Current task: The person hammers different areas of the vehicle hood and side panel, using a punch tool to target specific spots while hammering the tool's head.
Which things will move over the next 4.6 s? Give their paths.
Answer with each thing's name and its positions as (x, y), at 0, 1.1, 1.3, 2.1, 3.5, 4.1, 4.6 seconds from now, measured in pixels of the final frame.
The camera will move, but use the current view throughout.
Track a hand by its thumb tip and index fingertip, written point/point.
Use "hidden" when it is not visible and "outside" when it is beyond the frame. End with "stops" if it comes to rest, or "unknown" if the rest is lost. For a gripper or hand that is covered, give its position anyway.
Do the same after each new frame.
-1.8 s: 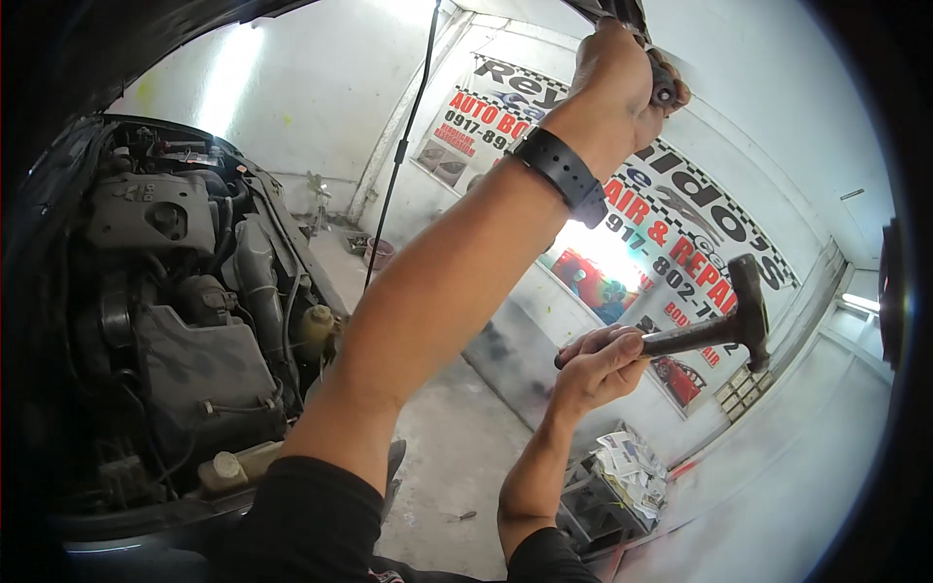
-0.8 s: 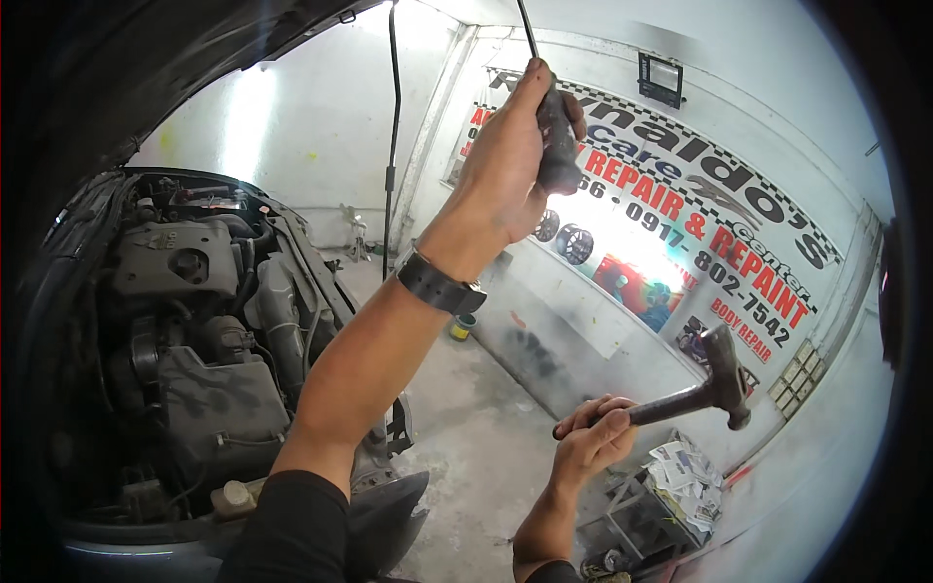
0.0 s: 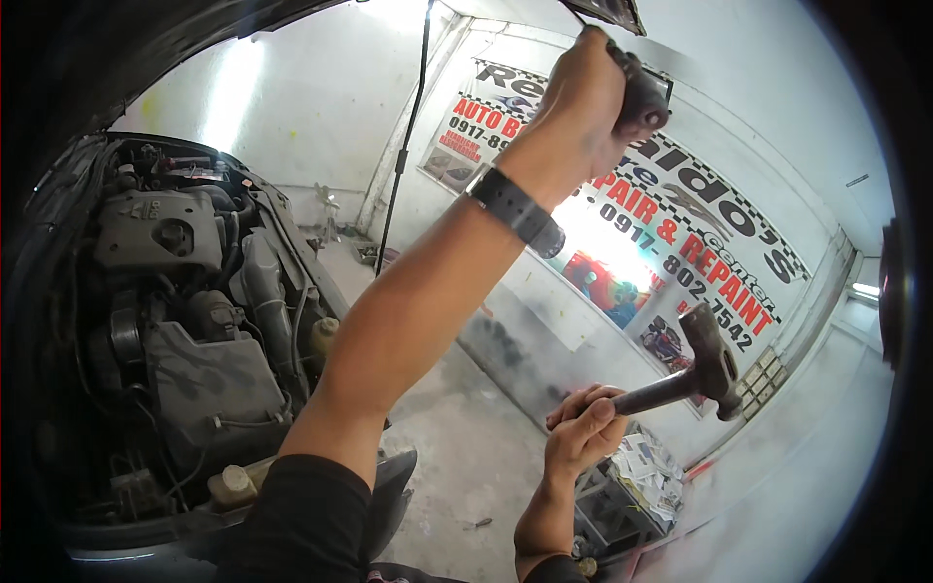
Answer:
ball-peen hammer: (659, 394) (726, 326) (684, 187) (703, 288) (660, 183) (719, 295) (655, 170)
black-handled screwdriver (punch tool): (615, 55) (630, 43) (625, 43) (575, 30) (604, 33) (604, 35) (600, 27)
left hand: (594, 31)/(625, 62) (595, 2)/(641, 36) (590, 5)/(639, 36) (562, 5)/(588, 27) (595, 5)/(616, 31) (594, 13)/(609, 29) (593, 25)/(612, 22)
right hand: (610, 401)/(592, 395) (651, 281)/(633, 281) (639, 228)/(621, 246) (645, 295)/(625, 301) (627, 231)/(625, 241) (641, 266)/(636, 274) (635, 223)/(634, 235)

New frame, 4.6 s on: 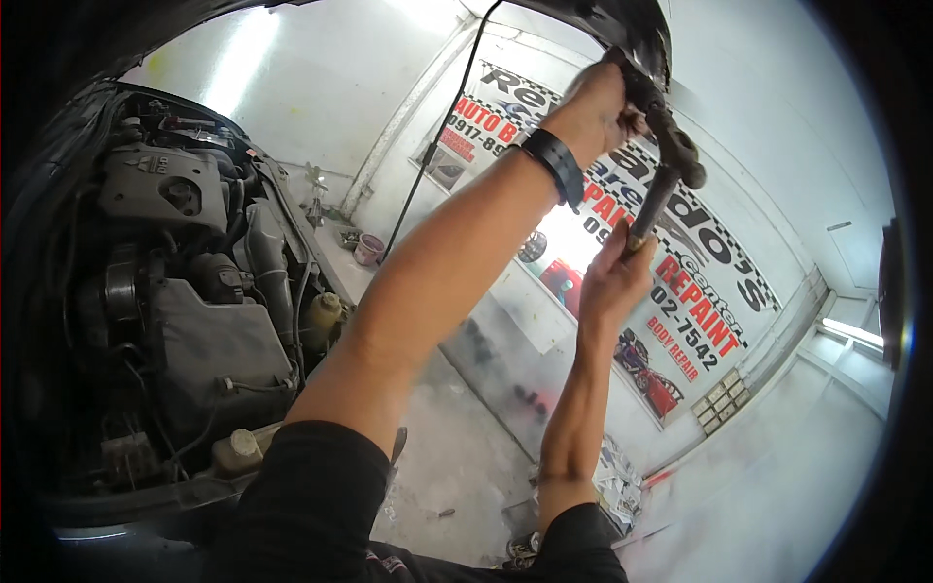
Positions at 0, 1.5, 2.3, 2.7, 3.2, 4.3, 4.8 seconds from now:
ball-peen hammer: (655, 201) (652, 365) (639, 386) (622, 406) (606, 397) (698, 391) (675, 383)
black-handled screwdriver (punch tool): (630, 76) (623, 91) (523, 183) (538, 153) (582, 113) (665, 129) (647, 131)
left hand: (624, 73)/(641, 75) (626, 67)/(640, 81) (552, 186)/(544, 189) (539, 146)/(552, 170) (592, 97)/(605, 122) (650, 104)/(670, 149) (641, 100)/(652, 137)
right hand: (633, 241)/(630, 250) (615, 354)/(599, 362) (612, 380)/(595, 385) (599, 407)/(582, 411) (579, 408)/(561, 415) (664, 401)/(638, 393) (634, 394)/(611, 390)

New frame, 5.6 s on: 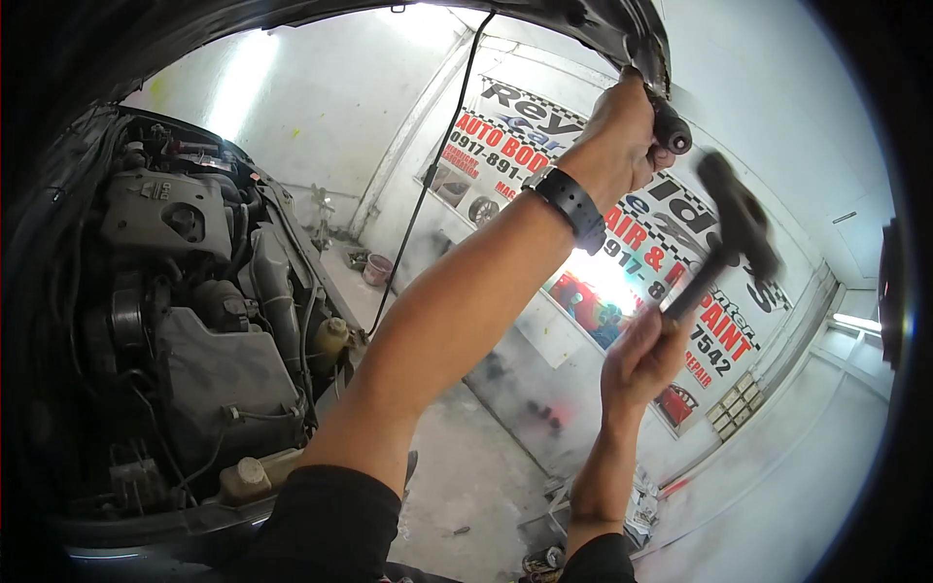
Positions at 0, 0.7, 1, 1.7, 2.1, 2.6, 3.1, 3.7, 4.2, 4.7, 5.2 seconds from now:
ball-peen hammer: (698, 287) (693, 253) (704, 308) (696, 372) (555, 428) (480, 429) (423, 392) (408, 394) (423, 407) (457, 422) (492, 464)
black-handled screwdriver (punch tool): (653, 105) (646, 96) (663, 112) (559, 177) (498, 265) (424, 255) hidden hidden hidden (479, 252) (545, 146)
left hand: (648, 77)/(661, 102) (640, 65)/(653, 93) (646, 84)/(672, 104) (568, 152)/(575, 196) (506, 250)/(503, 288) (425, 269)/(402, 305) unknown
right hand: (650, 306)/(650, 305) (651, 279)/(656, 290) (660, 316)/(659, 313) (657, 373)/(648, 378) (542, 449)/(532, 457) (473, 446)/(465, 454) (423, 407)/(425, 406) (421, 418)/(417, 421) (430, 430)/(429, 434) (452, 444)/(446, 445) (480, 488)/(477, 490)

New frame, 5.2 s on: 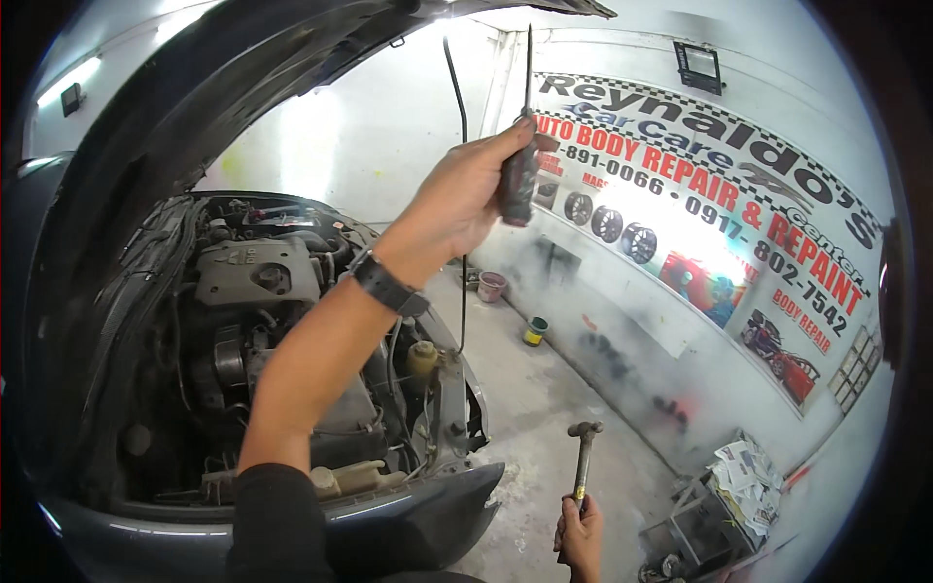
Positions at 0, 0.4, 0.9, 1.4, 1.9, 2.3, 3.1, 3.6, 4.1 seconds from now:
ball-peen hammer: (580, 472) (604, 474) (604, 461) (642, 436) (732, 315) (696, 145) (706, 152) (670, 137) (691, 140)
black-handled screwdriver (punch tool): (525, 128) (585, 97) (603, 51) (603, 44) (600, 36) (596, 24) (602, 23) (585, 18) (590, 20)
left hand: (526, 123)/(555, 150) (570, 76)/(616, 103) (586, 25)/(628, 54) (580, 19)/(615, 47) (582, 12)/(602, 15) (568, 2)/(604, 8) (580, 13)/(593, 7) (567, 2)/(584, 13) (564, 3)/(583, 11)
right hand: (566, 499)/(564, 501) (587, 502)/(585, 504) (587, 498)/(585, 497) (615, 475)/(606, 477) (696, 351)/(680, 348) (670, 199)/(673, 220) (675, 196)/(675, 214) (660, 186)/(663, 198) (670, 187)/(666, 200)

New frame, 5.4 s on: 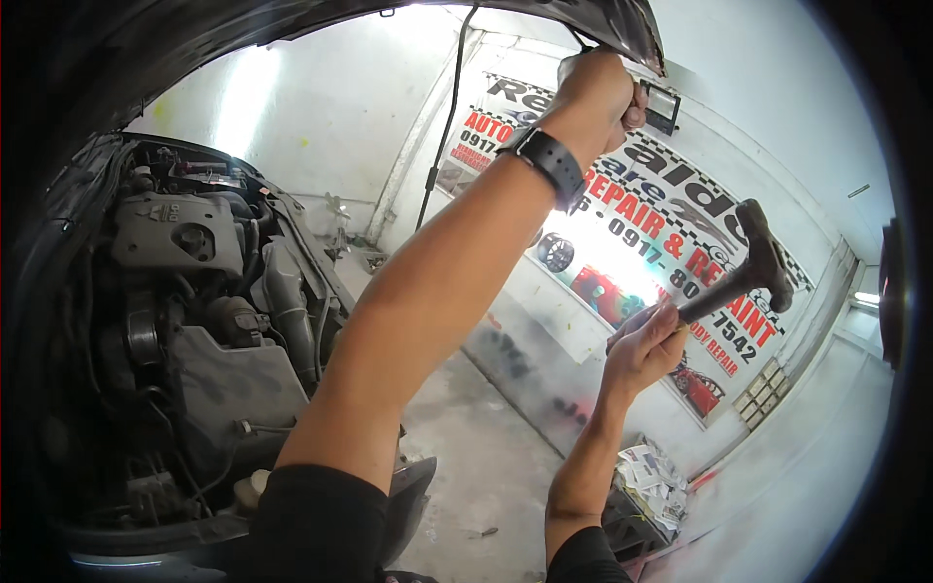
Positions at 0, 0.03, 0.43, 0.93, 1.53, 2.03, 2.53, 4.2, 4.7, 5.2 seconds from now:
ball-peen hammer: (709, 300) (708, 303) (704, 318) (697, 310) (699, 270) (666, 177) (693, 209) (667, 335) (661, 347) (649, 324)
black-handled screwdriver (punch tool): (601, 64) (602, 67) (586, 82) (575, 81) (618, 66) (613, 60) (608, 59) (579, 67) (575, 87) (592, 74)
left hand: (613, 60)/(626, 74) (611, 65)/(624, 78) (596, 86)/(605, 104) (572, 65)/(600, 81) (604, 41)/(618, 50) (603, 32)/(624, 46) (599, 29)/(619, 41) (592, 85)/(607, 111) (580, 82)/(593, 121) (578, 55)/(603, 68)
right hand: (676, 306)/(650, 320) (675, 308)/(648, 321) (670, 325)/(642, 336) (655, 330)/(630, 345) (656, 266)/(635, 276) (641, 217)/(641, 218) (655, 228)/(635, 239) (631, 331)/(608, 338) (626, 343)/(607, 348) (616, 330)/(598, 338)

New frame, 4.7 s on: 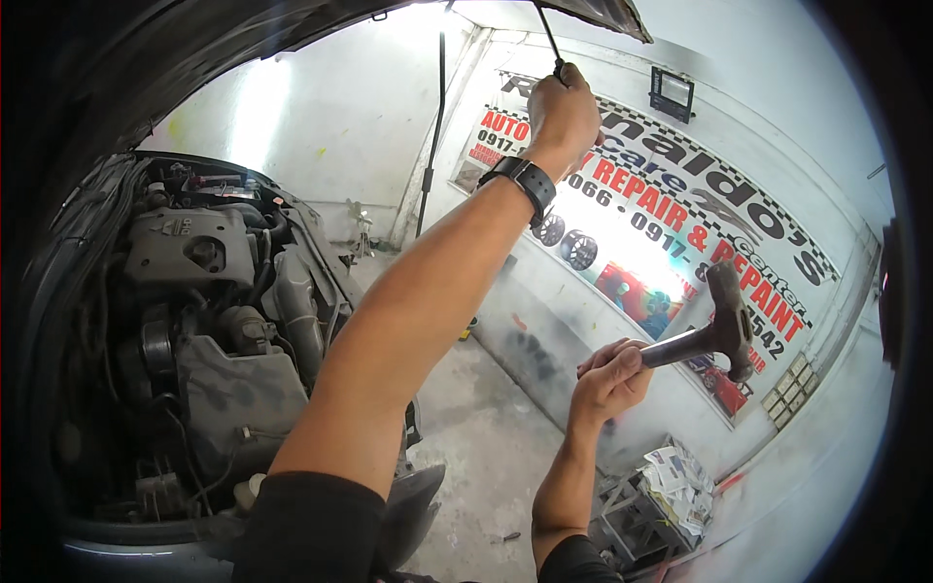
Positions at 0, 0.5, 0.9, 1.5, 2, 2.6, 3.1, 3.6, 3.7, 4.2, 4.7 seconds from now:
ball-peen hammer: (675, 348) (661, 324) (638, 167) (701, 239) (635, 156) (701, 266) (704, 286) (691, 345) (683, 330) (675, 340) (681, 296)
black-handled screwdriver (punch tool): (563, 71) (578, 55) (596, 40) (597, 41) (591, 35) (606, 25) (566, 50) (493, 159) (510, 133) (552, 53) (590, 46)
left hand: (568, 66)/(587, 106) (561, 36)/(589, 47) (579, 16)/(599, 18) (572, 12)/(593, 16) (568, 12)/(591, 16) (596, 0)/(614, 6) (590, 51)/(604, 71) (497, 158)/(514, 177) (504, 127)/(523, 149) (538, 33)/(568, 52) (570, 20)/(583, 29)
right hand: (635, 345)/(616, 351) (623, 332)/(605, 341) (616, 208)/(618, 228) (640, 244)/(628, 249) (604, 178)/(604, 191) (658, 271)/(636, 288) (664, 289)/(636, 300) (656, 348)/(634, 350) (649, 335)/(626, 342) (636, 344)/(616, 352) (634, 305)/(614, 312)

